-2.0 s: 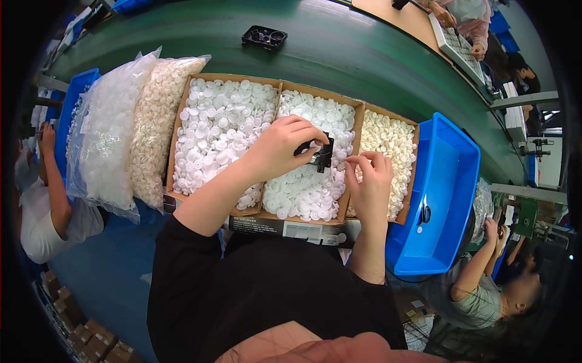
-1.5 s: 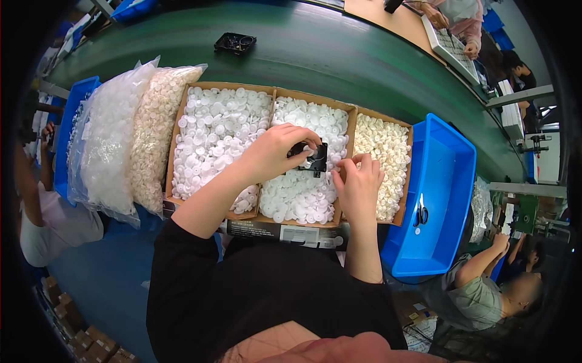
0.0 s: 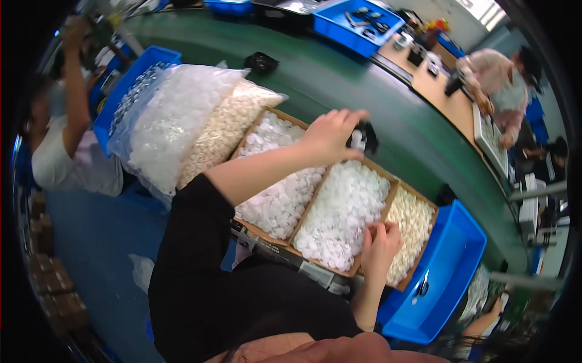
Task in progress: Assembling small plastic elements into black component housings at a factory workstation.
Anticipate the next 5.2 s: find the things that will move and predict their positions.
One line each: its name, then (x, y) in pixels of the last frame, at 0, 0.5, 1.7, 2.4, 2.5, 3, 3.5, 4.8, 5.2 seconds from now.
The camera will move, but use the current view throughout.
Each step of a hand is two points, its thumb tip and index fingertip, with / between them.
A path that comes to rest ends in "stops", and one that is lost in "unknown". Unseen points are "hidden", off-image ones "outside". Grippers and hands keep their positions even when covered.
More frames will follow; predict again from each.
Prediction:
black plastic housing: (362, 138) (266, 89) stops
black plastic housing: (261, 63) (235, 61) (347, 207) (350, 206) (349, 206) (348, 213) (347, 210) (347, 217) (347, 217)
black plastic housing: (446, 194) (446, 194) (446, 194) (446, 194) (446, 194) (446, 194) (446, 194) (340, 187) (344, 174)
left hand: (354, 157)/(365, 118) (255, 68)/(244, 63) (322, 225)/(329, 223) (321, 227)/(329, 225) (321, 228)/(329, 225) (326, 237)/(335, 234) (332, 236)/(334, 231) (324, 196)/(345, 170) (285, 199)/(290, 189)
right hand: (365, 231)/(371, 228) (368, 222)/(372, 216) (363, 227)/(368, 222) (338, 220)/(341, 213) (338, 220)/(341, 214) (345, 225)/(354, 215) (340, 226)/(344, 222) (303, 260)/(305, 252) (303, 262)/(305, 254)

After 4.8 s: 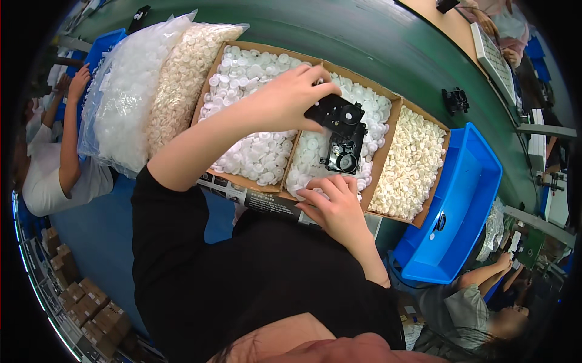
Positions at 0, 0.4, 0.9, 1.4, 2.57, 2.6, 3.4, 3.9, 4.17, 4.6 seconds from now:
black plastic housing: (335, 113) (336, 97) stops
left hand: (317, 126)/(337, 92) (271, 138)/(275, 124) (265, 132)/(268, 124) (321, 148)/(327, 141) (327, 150)/(335, 141) (327, 150)/(335, 141) (354, 161)/(363, 154) (349, 156)/(359, 147) (348, 159)/(354, 153) (310, 66)/(317, 47)
right hand: (304, 205)/(304, 196) (305, 207)/(306, 198) (316, 178)/(310, 154) (363, 145)/(366, 132) (353, 151)/(356, 140) (353, 151)/(356, 140) (390, 166)/(395, 155) (397, 172)/(402, 164) (401, 173)/(405, 164) (356, 160)/(360, 151)

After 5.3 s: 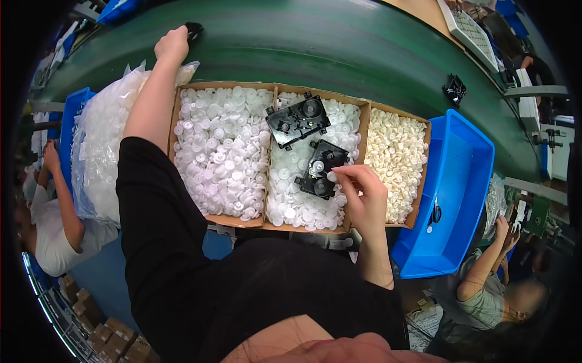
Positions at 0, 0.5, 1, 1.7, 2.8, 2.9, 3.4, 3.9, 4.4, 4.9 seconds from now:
black plastic housing: (322, 169) (322, 169) (325, 167) (350, 46) (126, 99) stops
black plastic housing: (192, 33) (223, 103) (218, 136) stops
black plastic housing: (454, 90) (454, 90) (454, 90) (454, 90) (336, 168) (333, 165) (329, 164) stops
small cream gear: hidden hidden hidden hidden (361, 164) (348, 165) (344, 163) (339, 163) (342, 159) hidden
left hand: (182, 39)/(184, 36) (210, 125)/(209, 111) (305, 195)/(319, 188) (320, 79)/(318, 74) (305, 185)/(310, 185) (306, 184)/(311, 183) (309, 185)/(314, 184) (313, 184)/(315, 183) (249, 184)/(253, 174) (243, 185)/(249, 175)
right hand: (342, 176)/(339, 168) (334, 170)/(335, 160) (388, 170)/(390, 165) (375, 169)/(381, 167) (366, 169)/(372, 166) (354, 169)/(359, 165) (347, 169)/(350, 164) (343, 166)/(347, 161) (315, 202)/(317, 198) (344, 173)/(347, 167)

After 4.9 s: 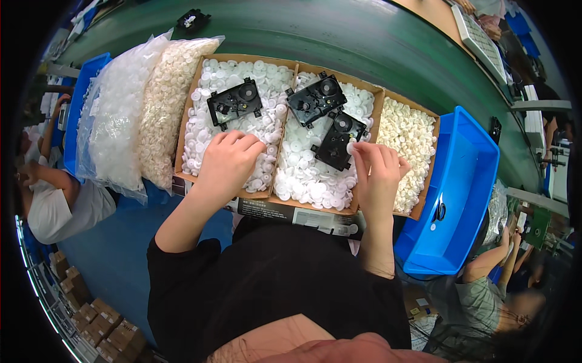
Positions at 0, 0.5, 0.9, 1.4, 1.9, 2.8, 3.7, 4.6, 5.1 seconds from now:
black plastic housing: (316, 99) (316, 99) (316, 99) (316, 99) (316, 99) (316, 99) (321, 105) (321, 106) (329, 92)
small cream gear: hidden hidden hidden hidden hidden hidden hidden (336, 115) (327, 102)
left hand: (253, 158)/(260, 148) (252, 158)/(258, 151) (288, 138)/(292, 128) (334, 143)/(348, 123) (337, 148)/(350, 131) (315, 62)/(326, 45) (311, 130)/(321, 92) (315, 130)/(325, 90) (331, 67)/(339, 39)
right hand: (355, 154)/(359, 148) (354, 148)/(357, 142) (350, 148)/(352, 142) (348, 149)/(351, 144) (367, 157)/(372, 153) (362, 152)/(364, 148) (392, 130)/(395, 127) (342, 118)/(344, 111) (396, 127)/(399, 124)

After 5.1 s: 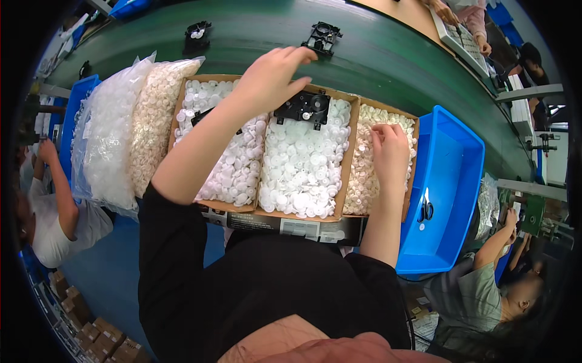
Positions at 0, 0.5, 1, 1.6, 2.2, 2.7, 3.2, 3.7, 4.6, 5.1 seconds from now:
black plastic housing: (211, 121) (211, 121) (211, 121) (211, 121) (211, 121) (211, 121) (211, 121) (211, 121) (304, 182) (304, 183)
black plastic housing: (322, 39) (314, 32) (298, 144) (294, 147) (297, 146) (301, 147) stops
left hand: (304, 80)/(310, 52) (315, 54)/(302, 17) (283, 168)/(303, 132) (287, 169)/(302, 132) (287, 167)/(303, 133) (286, 166)/(305, 133) (287, 166)/(307, 133) (275, 158)/(292, 124) (294, 201)/(311, 172) (295, 199)/(312, 169)
right hand: (375, 132)/(377, 128) (372, 129)/(376, 130) (353, 151)/(351, 138) (315, 160)/(316, 151) (316, 162)/(316, 152) (313, 163)/(315, 155) (320, 163)/(322, 156) (338, 153)/(342, 145) (340, 183)/(344, 173) (312, 202)/(313, 194)

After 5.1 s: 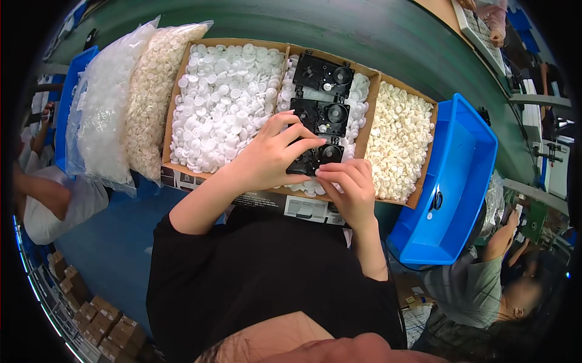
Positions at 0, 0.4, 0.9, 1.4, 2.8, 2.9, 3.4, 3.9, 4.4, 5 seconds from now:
black plastic housing: (324, 75) (324, 75) (324, 75) (324, 75) (324, 75) (324, 75) (324, 75) (324, 75) (321, 78) (227, 18)
left hand: (303, 176)/(325, 144) (269, 134)/(273, 109) (259, 110)/(260, 99) (258, 109)/(268, 98) (327, 81)/(330, 73) (327, 81)/(330, 73) (326, 76)/(328, 69) (323, 76)/(324, 70) (309, 90)/(327, 64) (282, 26)/outside
right hand: (321, 180)/(324, 171) (360, 136)/(362, 128) (360, 128)/(364, 124) (334, 92)/(338, 80) (374, 113)/(391, 92) (374, 112)/(390, 91) (375, 109)/(388, 90) (376, 106)/(386, 88) (397, 105)/(400, 102) (389, 106)/(394, 102)

